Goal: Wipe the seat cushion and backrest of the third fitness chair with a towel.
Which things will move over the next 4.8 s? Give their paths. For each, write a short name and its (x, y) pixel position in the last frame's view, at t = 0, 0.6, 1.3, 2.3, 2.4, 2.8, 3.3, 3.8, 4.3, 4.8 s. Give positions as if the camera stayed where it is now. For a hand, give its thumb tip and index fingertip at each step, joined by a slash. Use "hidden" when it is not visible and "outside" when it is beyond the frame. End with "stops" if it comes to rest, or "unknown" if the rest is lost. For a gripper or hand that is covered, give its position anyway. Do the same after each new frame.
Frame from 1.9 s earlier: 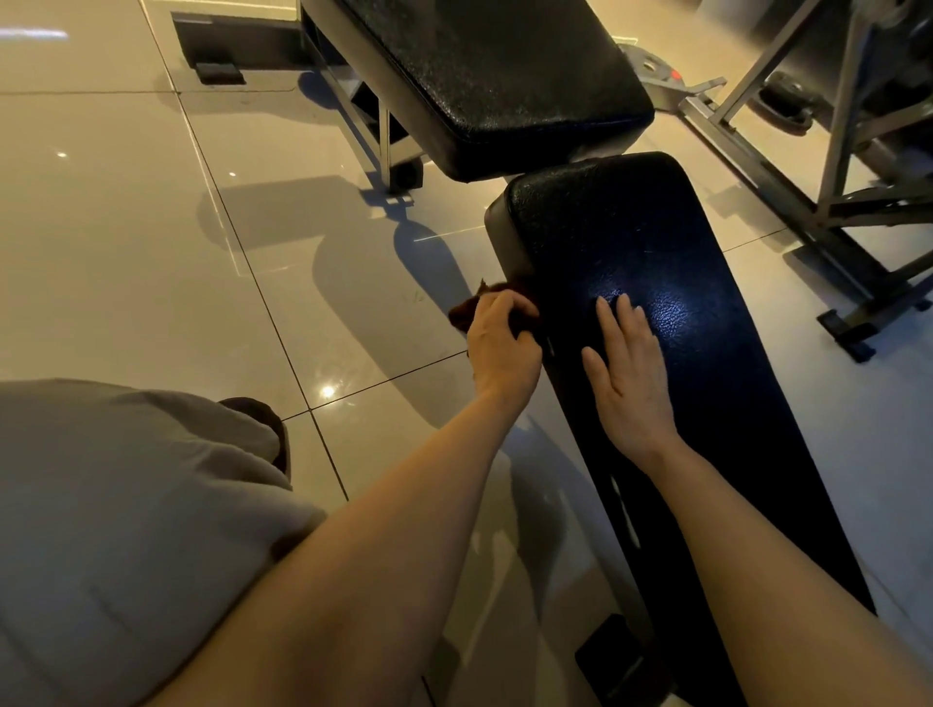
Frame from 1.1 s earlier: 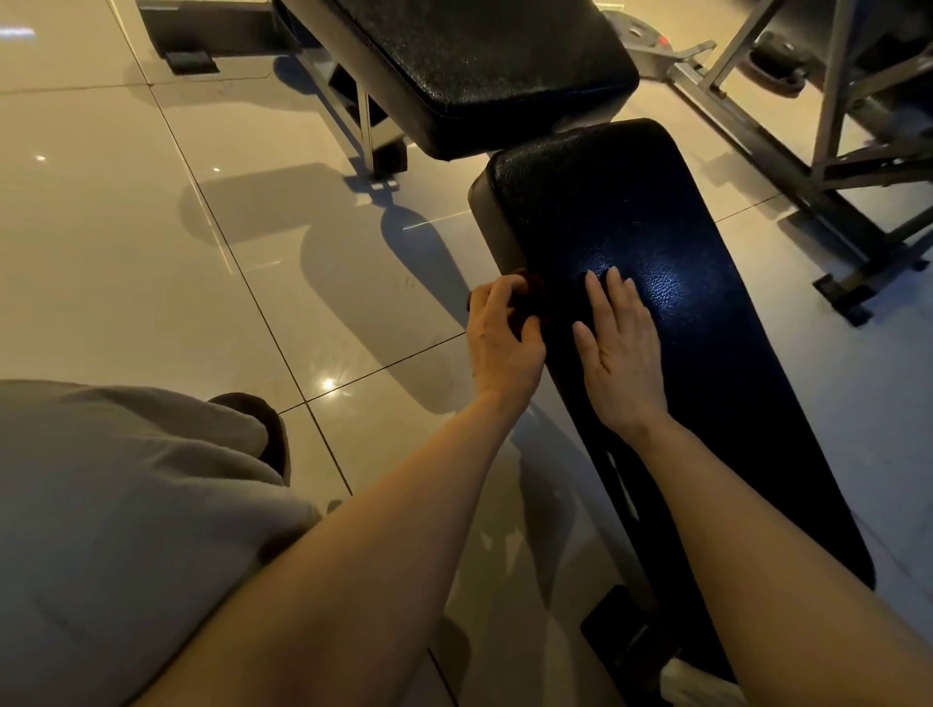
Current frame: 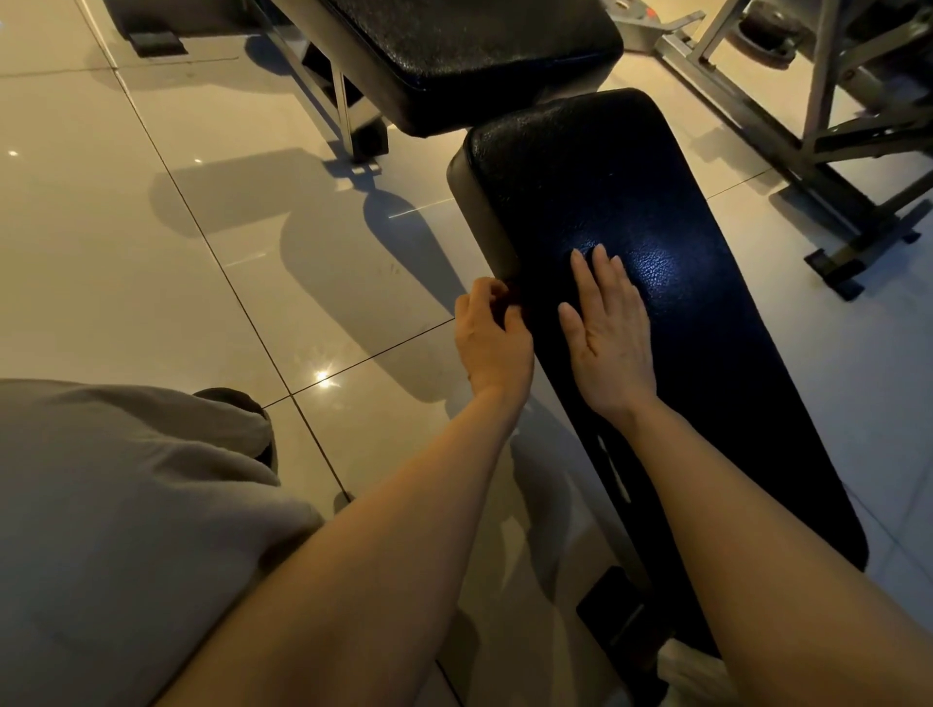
dark red towel: (503, 303) (506, 329) (499, 300) (560, 417) (540, 367) (555, 400) (565, 429) (565, 434) (567, 450) (556, 432)
left hand: (507, 305)/(507, 294) (519, 323)/(505, 312) (519, 305)/(523, 289) (557, 400)/(556, 380) (540, 350)/(518, 327) (566, 398)/(544, 372) (577, 420)/(561, 397) (591, 447)/(588, 420) (571, 454)/(571, 438) (585, 450)/(578, 427)
right hand: (564, 304)/(579, 252) (566, 303)/(579, 250) (566, 304)/(580, 251) (614, 391)/(612, 340) (632, 394)/(631, 344) (643, 415)/(639, 365) (653, 459)/(648, 405) stops

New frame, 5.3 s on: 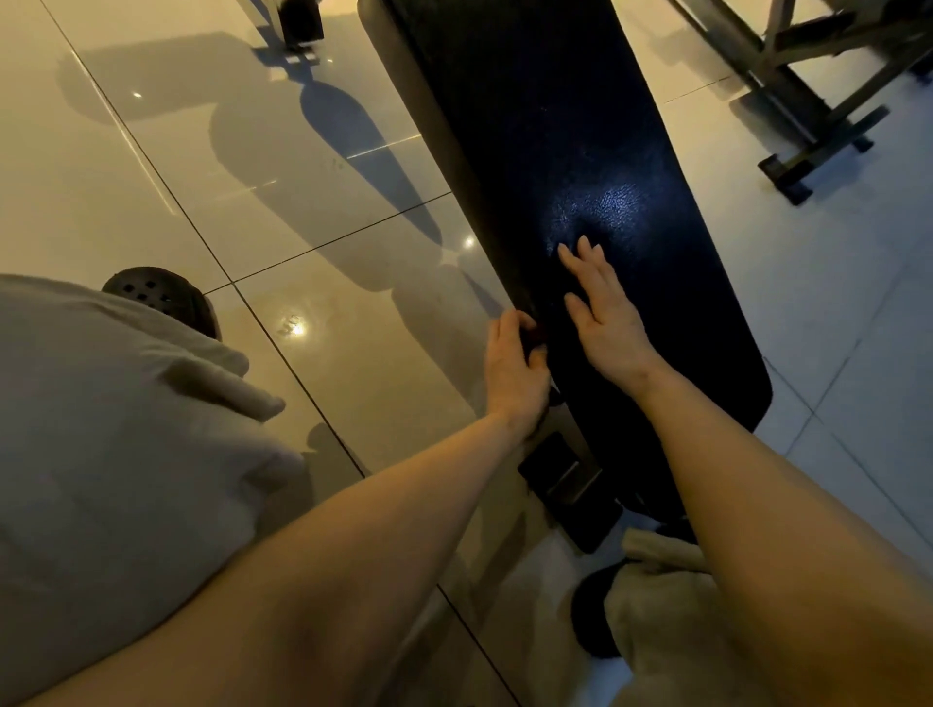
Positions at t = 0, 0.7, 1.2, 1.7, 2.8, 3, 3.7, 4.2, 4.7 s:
dark red towel: (534, 344) (510, 317) (534, 364) (491, 320) (522, 305) (530, 387) (515, 303) (531, 342) (542, 381)
left hand: (533, 345)/(536, 328) (530, 333)/(531, 315) (534, 370)/(533, 355) (517, 344)/(502, 292) (528, 319)/(515, 311) (525, 391)/(519, 377) (527, 314)/(518, 290) (550, 356)/(541, 329) (547, 384)/(541, 366)
right hand: (569, 296)/(559, 245) (593, 347)/(581, 294) stops

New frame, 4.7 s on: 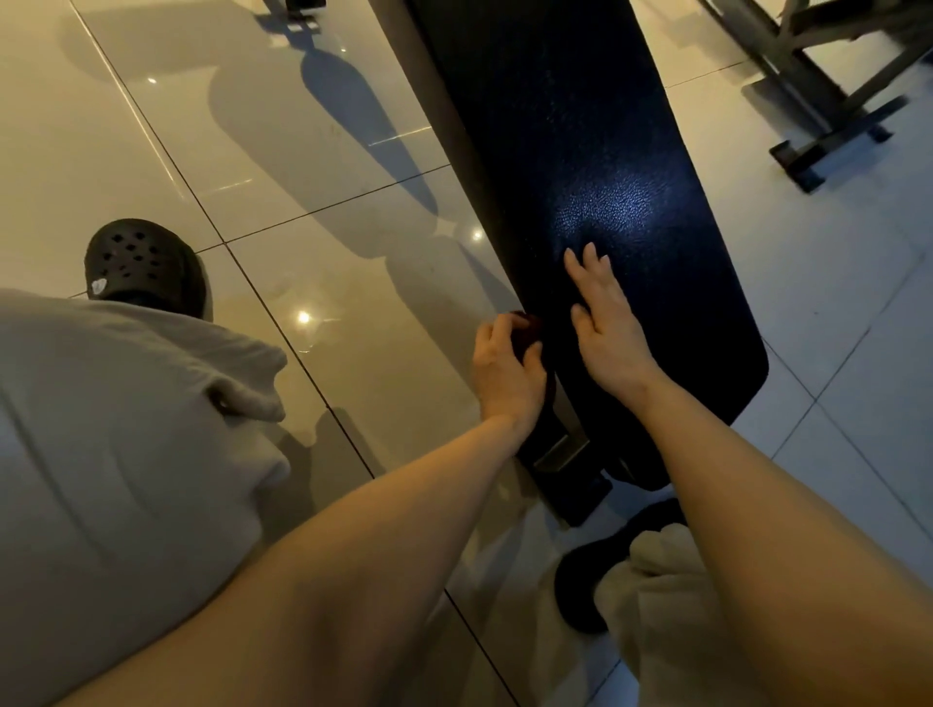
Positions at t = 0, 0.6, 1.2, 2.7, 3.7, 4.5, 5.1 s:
dark red towel: (526, 340) (481, 233) (483, 274) (560, 380) (568, 416) (571, 428) (573, 446)
left hand: (531, 342)/(526, 325) (489, 242)/(473, 220) (492, 283)/(477, 263) (566, 384)/(562, 367) (580, 419)/(573, 407) (576, 437)/(579, 419) (600, 481)/(609, 460)
right hand: (578, 305)/(571, 247) (578, 308)/(570, 251) (604, 334)/(598, 286) (672, 435)/(661, 387) (682, 468)/(654, 399) (672, 474)/(653, 401) (677, 475)/(665, 422)

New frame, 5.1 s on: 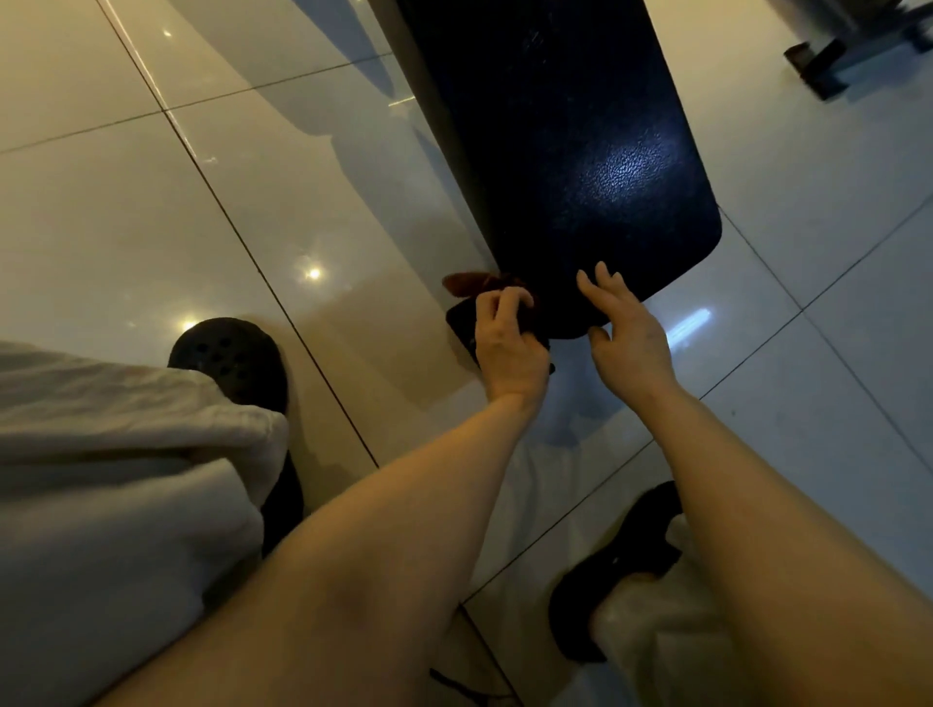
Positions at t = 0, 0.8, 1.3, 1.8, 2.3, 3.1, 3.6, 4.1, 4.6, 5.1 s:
dark red towel: (487, 290) (516, 316) (512, 335) (510, 328) (505, 339) (474, 273) (492, 327) (516, 319) (508, 297) (477, 263)
left hand: (515, 328)/(525, 305) (519, 325)/(521, 309) (524, 357)/(527, 343) (522, 351)/(530, 342) (515, 376)/(526, 363) (507, 312)/(508, 290) (535, 348)/(533, 332) (540, 365)/(547, 348) (506, 318)/(499, 300) (474, 275)/(471, 262)
right hand: (597, 325)/(586, 266) (592, 331)/(583, 269) (592, 333)/(582, 269) (594, 333)/(583, 270) (594, 332)/(582, 270) (590, 336)/(581, 272) (591, 339)/(584, 273) (604, 346)/(584, 278) (589, 305)/(579, 259) (577, 285)/(565, 248)

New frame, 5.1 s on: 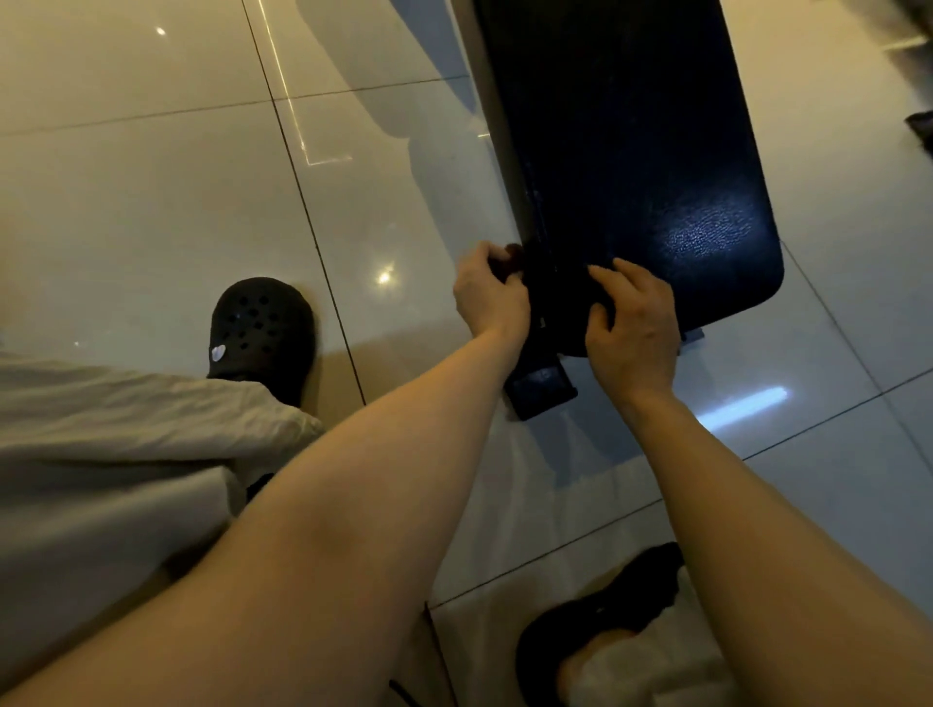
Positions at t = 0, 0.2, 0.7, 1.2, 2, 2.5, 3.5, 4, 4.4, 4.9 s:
dark red towel: (509, 265) (501, 219) (491, 173) (549, 334) (650, 471) (664, 364) (625, 374) (618, 375) (632, 371) (636, 375)
left hand: (504, 277)/(502, 263) (510, 232)/(507, 217) (491, 207)/(492, 181) (531, 355)/(548, 314) (660, 488)/(673, 449) (585, 407)/(587, 334) (563, 392)/(593, 328) (568, 403)/(593, 335) (552, 407)/(588, 336) (563, 416)/(588, 340)
right hand: (605, 302)/(600, 264) (595, 281)/(587, 238) (588, 280)/(581, 243) (592, 330)/(584, 282) (673, 477)/(656, 438) (655, 374)/(682, 351) (608, 376)/(640, 360) (596, 377)/(622, 356) (601, 378)/(606, 366) (624, 380)/(635, 370)

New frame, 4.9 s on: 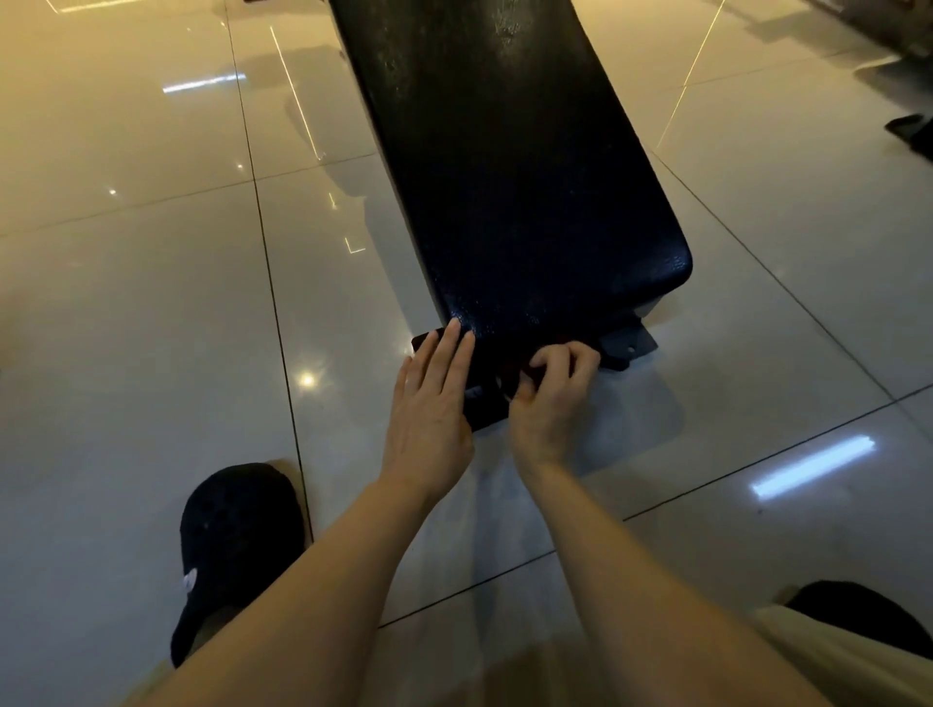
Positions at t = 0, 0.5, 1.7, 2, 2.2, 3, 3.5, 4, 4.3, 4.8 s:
dark red towel: (536, 370) (544, 354) (627, 326) (654, 322) (657, 320) (624, 331) (516, 371) (647, 328) (692, 299) (713, 265)
left hand: (458, 417)/(463, 330) (486, 404)/(498, 333) (532, 388)/(540, 323) (551, 379)/(568, 311) (575, 365)/(589, 301) (473, 383)/(493, 322) (461, 390)/(476, 334) (625, 345)/(638, 303) (632, 306)/(652, 252) (688, 305)/(665, 234)
right hand: (529, 379)/(530, 364) (542, 367)/(542, 356) (622, 348)/(622, 332) (650, 341)/(655, 321) (641, 338)/(647, 318) (615, 340)/(642, 310) (499, 384)/(515, 352) (628, 336)/(646, 312) (673, 322)/(689, 288) (715, 281)/(711, 252)

